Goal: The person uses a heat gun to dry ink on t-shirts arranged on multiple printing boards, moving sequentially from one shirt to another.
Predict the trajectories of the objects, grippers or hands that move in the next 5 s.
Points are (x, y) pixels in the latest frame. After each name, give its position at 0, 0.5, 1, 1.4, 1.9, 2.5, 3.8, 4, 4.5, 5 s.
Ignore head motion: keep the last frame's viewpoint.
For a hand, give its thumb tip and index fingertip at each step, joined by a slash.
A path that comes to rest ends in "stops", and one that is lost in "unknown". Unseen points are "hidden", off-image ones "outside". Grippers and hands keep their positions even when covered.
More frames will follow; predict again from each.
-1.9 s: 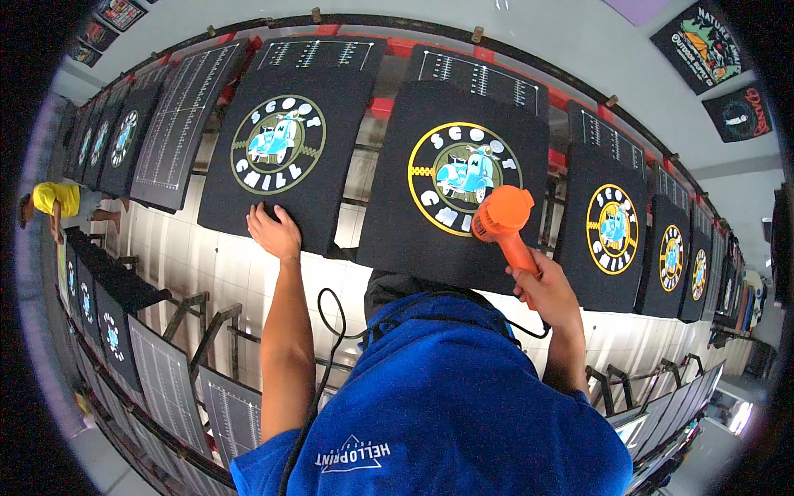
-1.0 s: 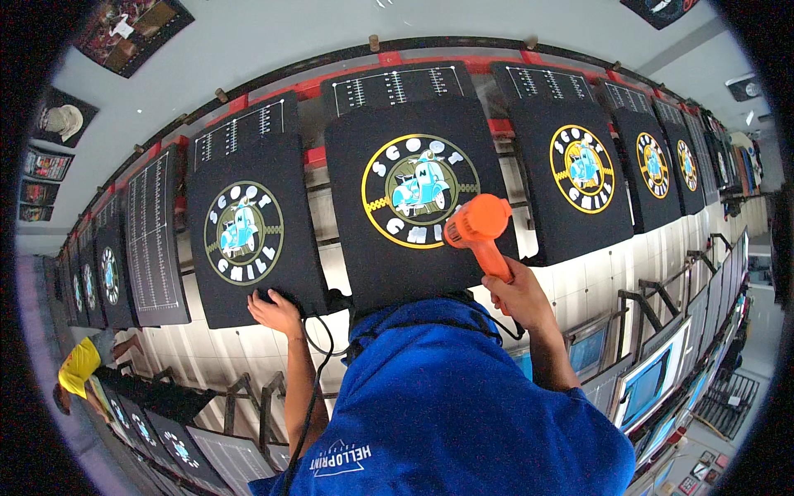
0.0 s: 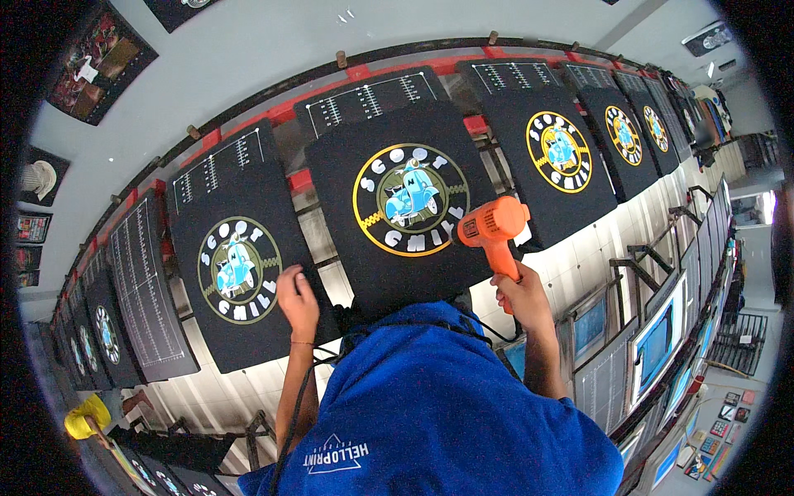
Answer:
orange heat gun: (495, 228) (494, 224) (500, 215) (500, 210) (503, 210) (507, 202) (505, 171) (503, 171) (505, 187) (504, 189)
left hand: (299, 275)/(298, 269) (344, 247)/(339, 230) (365, 235)/(350, 210) stops
right hand: (495, 277)/(494, 271) (494, 273)/(495, 265) (495, 265)/(495, 259) (495, 261)/(494, 253) (501, 258)/(499, 253) (505, 249)/(503, 243) (501, 218)/(498, 211) (500, 217)/(498, 210) (503, 232)/(501, 225) (505, 232)/(503, 227)

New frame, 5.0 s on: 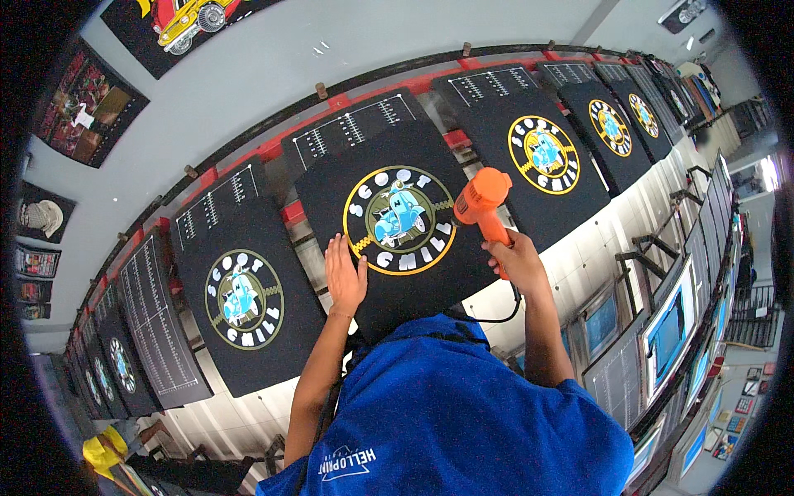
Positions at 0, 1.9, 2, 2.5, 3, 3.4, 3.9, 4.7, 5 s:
orange heat gun: (484, 201) (458, 181) (455, 182) (467, 179) (470, 163) (467, 159) (466, 157) (456, 150) (454, 151)
right hand: (489, 243)/(488, 238) (476, 226)/(473, 218) (472, 226)/(470, 218) (482, 219)/(481, 216) (481, 203)/(481, 202) (480, 199)/(479, 197) (480, 196)/(478, 194) (471, 187)/(468, 185) (470, 188)/(467, 186)

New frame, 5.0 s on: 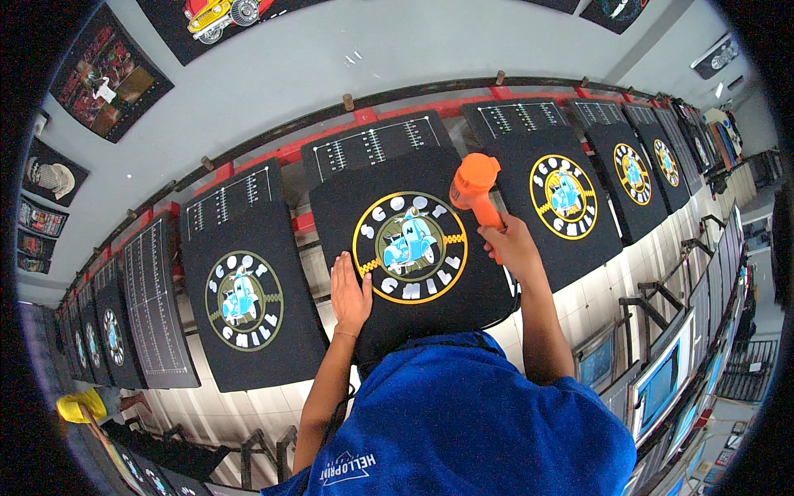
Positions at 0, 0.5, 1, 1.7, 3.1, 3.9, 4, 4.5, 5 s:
orange heat gun: (475, 187) (479, 189) (469, 181) (461, 176) (448, 167) (436, 161) (435, 163) (430, 163) (419, 163)
right hand: (485, 229)/(482, 224) (488, 232)/(485, 227) (480, 223)/(476, 221) (471, 219)/(469, 216) (460, 205)/(458, 204) (451, 198)/(449, 199) (450, 200)/(449, 200) (445, 200)/(444, 199) (436, 200)/(436, 199)

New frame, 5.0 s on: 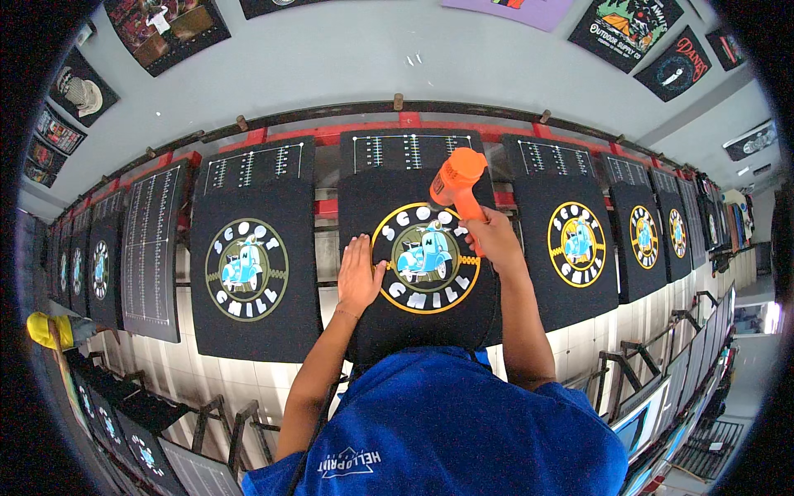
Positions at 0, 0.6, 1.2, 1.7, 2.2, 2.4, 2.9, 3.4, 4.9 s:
orange heat gun: (458, 181) (443, 181) (461, 205) (463, 207) (444, 204) (441, 206) (431, 206) (440, 212) (413, 213)
right hand: (465, 221)/(464, 220) (454, 221)/(452, 220) (472, 250)/(468, 245) (474, 248)/(469, 243) (460, 244)/(455, 239) (456, 248)/(452, 244) (451, 246)/(444, 240) (457, 249)/(454, 246) (436, 250)/(432, 246)

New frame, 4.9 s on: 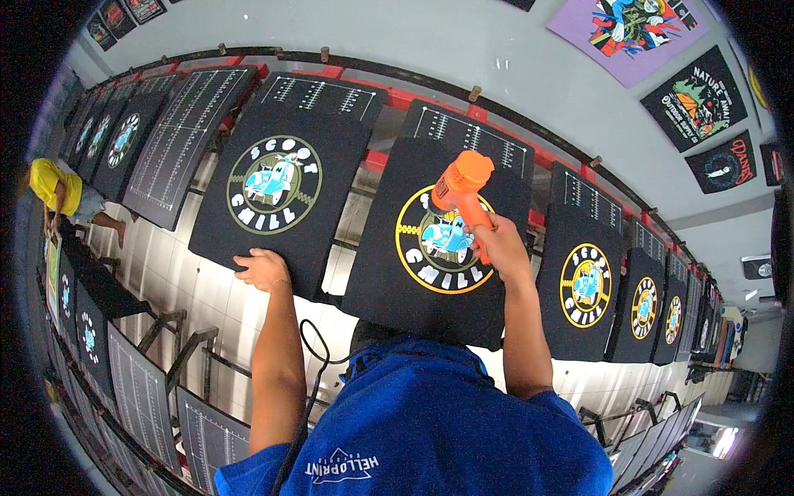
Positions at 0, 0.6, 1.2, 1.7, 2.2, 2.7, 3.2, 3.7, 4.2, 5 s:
orange heat gun: (463, 186) (452, 193) (446, 201) (457, 191) (443, 212) (444, 223) (448, 229) (453, 242) (462, 249) (481, 256)
right hand: (472, 227)/(468, 224) (463, 237)/(460, 230) (461, 248)/(458, 240) (468, 234)/(465, 226) (461, 258)/(457, 251) (461, 268)/(458, 260) (466, 279)/(460, 265) (468, 286)/(466, 273) (478, 295)/(474, 281) (492, 301)/(489, 289)

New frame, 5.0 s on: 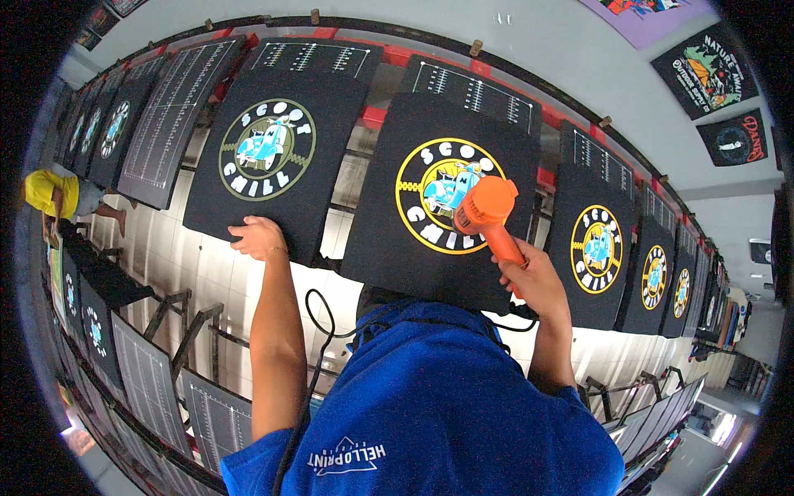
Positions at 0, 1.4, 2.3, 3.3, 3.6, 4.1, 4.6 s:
orange heat gun: (488, 212) (498, 202) (477, 191) (520, 210) (522, 201) (523, 189) (524, 194)
left hand: (247, 219)/(229, 231) (248, 218)/(230, 230) (246, 219)/(229, 230) (246, 222)/(229, 230) (285, 190)/(271, 178) (406, 180)/(401, 155) (413, 186)/(406, 160)
right hand: (501, 261)/(497, 248) (509, 253)/(504, 239) (486, 240)/(484, 230) (521, 258)/(517, 246) (519, 245)/(516, 241) (521, 236)/(518, 226) (522, 239)/(519, 228)

